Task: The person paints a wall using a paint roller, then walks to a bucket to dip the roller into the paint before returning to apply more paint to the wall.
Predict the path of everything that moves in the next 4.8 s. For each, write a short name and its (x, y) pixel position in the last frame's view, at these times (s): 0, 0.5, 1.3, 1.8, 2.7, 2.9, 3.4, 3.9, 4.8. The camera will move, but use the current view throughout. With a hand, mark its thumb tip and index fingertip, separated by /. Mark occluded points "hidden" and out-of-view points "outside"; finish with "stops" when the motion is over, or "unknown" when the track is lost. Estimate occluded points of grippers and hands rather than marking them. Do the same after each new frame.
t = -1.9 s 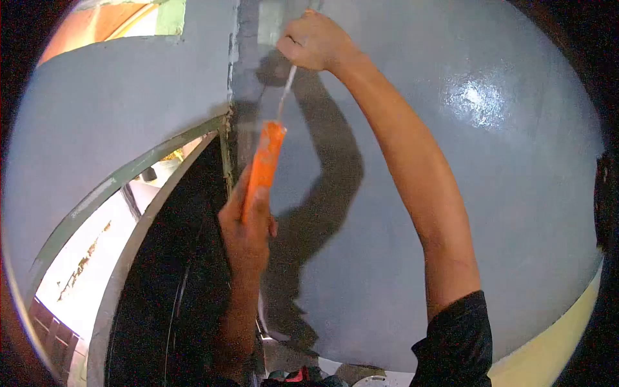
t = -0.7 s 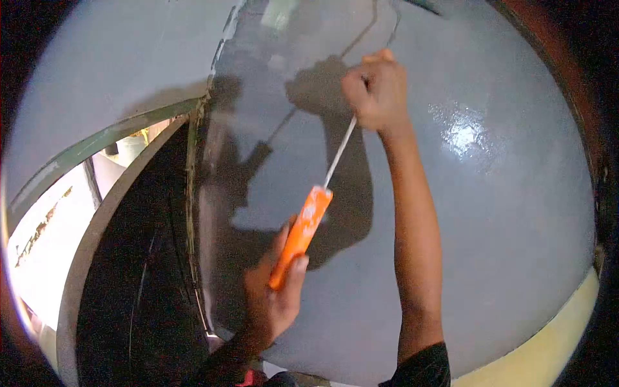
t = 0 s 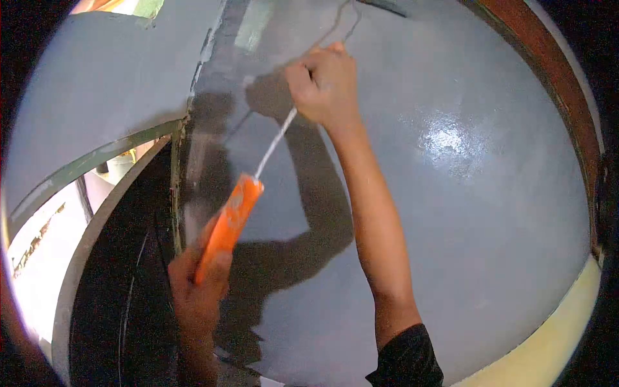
paint roller with orange handle: (280, 135) (312, 116) (294, 77) (329, 49) (328, 75) (320, 55) (334, 79) (341, 103) (305, 22)
left hand: (226, 251)/(220, 222) (264, 232)/(251, 189) (230, 183)/(227, 153) (294, 108)/(278, 100) (315, 130)/(296, 123) (319, 85)/(297, 87) (332, 130)/(309, 123) (354, 167)/(325, 153) (239, 111)/(228, 104)
right hand: (295, 70)/(307, 78) (330, 32)/(345, 45) (314, 13)/(326, 25) (350, 33)/(339, 13) (316, 82)/(311, 61) (328, 46)/(320, 30) (328, 83)/(324, 60) (325, 106)/(308, 80) (258, 76)/(240, 59)

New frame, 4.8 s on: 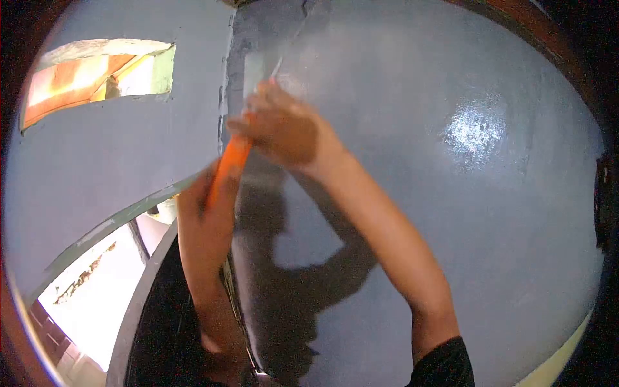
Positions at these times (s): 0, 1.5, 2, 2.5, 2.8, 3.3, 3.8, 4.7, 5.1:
paint roller with orange handle: (266, 89) (243, 87) (243, 143) (241, 141) (248, 150) (259, 159) (249, 151) (247, 171) (250, 178)
left hand: (231, 172)/(228, 165) (215, 152)/(218, 154) (213, 233)/(215, 224) (212, 228)/(212, 212) (220, 235)/(218, 219) (234, 251)/(232, 235) (225, 241)/(223, 224) (231, 263)/(226, 242) (227, 273)/(228, 262)
right hand: (249, 137)/(233, 128) (228, 124)/(213, 111) (226, 195)/(215, 184) (219, 194)/(214, 177) (225, 198)/(216, 180) (239, 210)/(230, 201) (225, 198)/(219, 184) (224, 231)/(211, 219) (226, 247)/(214, 233)

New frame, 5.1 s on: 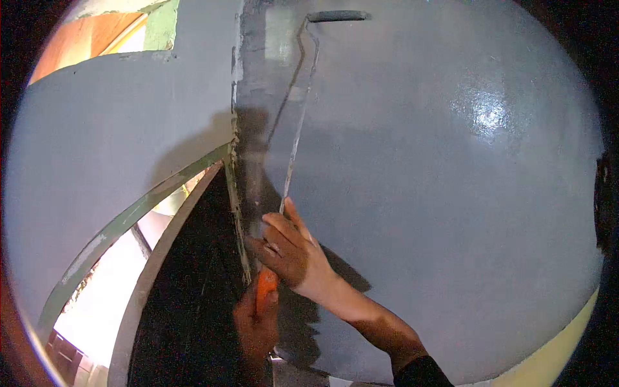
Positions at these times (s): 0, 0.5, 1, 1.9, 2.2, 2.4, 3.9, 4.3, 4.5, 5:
paint roller with orange handle: (293, 160) (287, 165) (282, 167) (287, 163) (334, 200) (349, 215) (281, 220) (276, 204) (281, 219) (281, 230)
left hand: (271, 290)/(267, 273) (267, 294)/(264, 281) (262, 291)/(258, 279) (302, 300)/(289, 286) (337, 337)/(325, 317) (342, 350)/(332, 329) (279, 328)/(271, 313) (277, 317)/(270, 302) (279, 327)/(271, 307) (278, 329)/(272, 311)
right hand: (265, 256)/(250, 241) (261, 255)/(238, 240) (259, 251)/(235, 233) (312, 303)/(327, 264) (331, 318)/(345, 279) (347, 298)/(346, 275) (270, 285)/(271, 271) (265, 268)/(262, 259) (269, 285)/(270, 274) (270, 295)/(269, 290)

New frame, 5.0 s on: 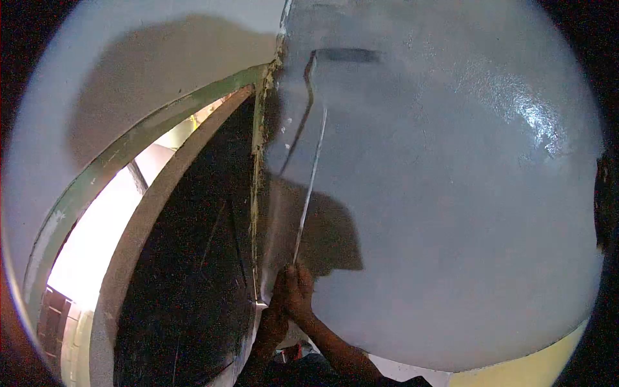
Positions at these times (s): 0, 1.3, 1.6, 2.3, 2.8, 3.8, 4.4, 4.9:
paint roller with orange handle: (311, 184) (300, 180) (305, 163) (378, 162) (379, 116) (345, 121) (326, 145) (314, 160)
left hand: (288, 305)/(283, 282) (282, 303)/(280, 287) (303, 310)/(299, 296) (311, 313)/(322, 313) (318, 277)/(321, 286) (291, 262)/(293, 283) (278, 277)/(282, 294) (279, 293)/(281, 289)
right hand: (289, 267)/(286, 258) (278, 260)/(273, 254) (290, 272)/(289, 258) (330, 264)/(354, 235) (345, 193)/(364, 153) (308, 197)/(327, 169) (288, 219)/(305, 196) (277, 250)/(293, 228)

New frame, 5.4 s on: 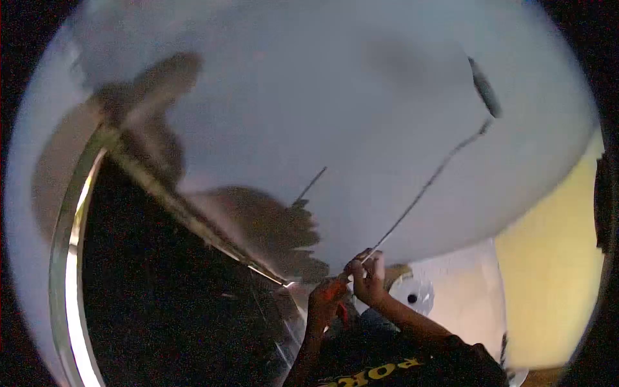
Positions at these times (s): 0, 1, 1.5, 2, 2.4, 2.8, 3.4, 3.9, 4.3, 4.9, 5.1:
paint roller with orange handle: (418, 198) (447, 291) (435, 315) (429, 348) (428, 352) (420, 366) (426, 353) (438, 348) (416, 368) (398, 374) (393, 377)
left hand: (344, 292)/(338, 283) (440, 318)/(445, 303) (427, 269)/(426, 266) (424, 200)/(419, 202) (424, 201)/(418, 206) (455, 206)/(449, 209) (465, 200)/(459, 199) (493, 226)/(490, 226) (507, 278)/(507, 278) (472, 350)/(473, 349) (472, 356)/(472, 354)
right hand: (353, 265)/(357, 259) (434, 293)/(429, 293) (433, 317)/(427, 316) (425, 346)/(420, 348) (425, 352)/(420, 352) (414, 366)/(410, 366) (421, 354)/(419, 356) (437, 348)/(435, 350) (413, 365)/(409, 367) (397, 369)/(394, 370) (396, 372)/(391, 373)

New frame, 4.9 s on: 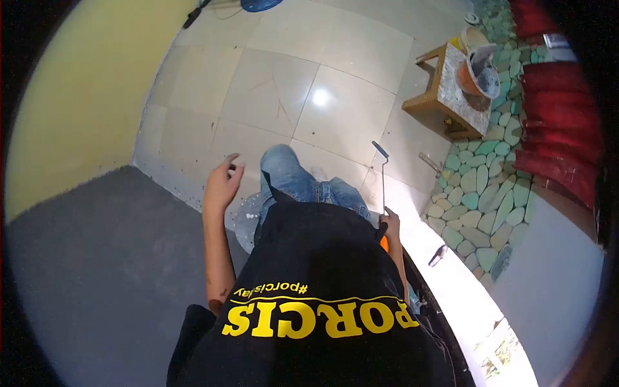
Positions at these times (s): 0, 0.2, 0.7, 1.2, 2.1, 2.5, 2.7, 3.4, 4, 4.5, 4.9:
paint roller with orange handle: (384, 196) (391, 195) (412, 136) (478, 93) (497, 40) (495, 50) (498, 54) (501, 53) (521, 48) (511, 52) (516, 54)
left hand: (243, 165)/(237, 154) (250, 143)/(245, 136) (335, 7)/(331, 7) outside (487, 12)/(507, 39) (493, 26)/(506, 48) (497, 32)/(509, 53) (501, 34)/(511, 53) (517, 30)/(526, 51) (511, 36)/(519, 56) (517, 39)/(523, 57)
right hand: (381, 214)/(383, 207) (384, 207)/(389, 204) (408, 150)/(410, 147) (474, 89)/(473, 96) (481, 31)/(482, 34) (479, 39)/(480, 43) (484, 42)/(485, 45) (489, 42)/(488, 45) (516, 39)/(511, 40) (502, 41)/(500, 43) (508, 45)/(504, 47)

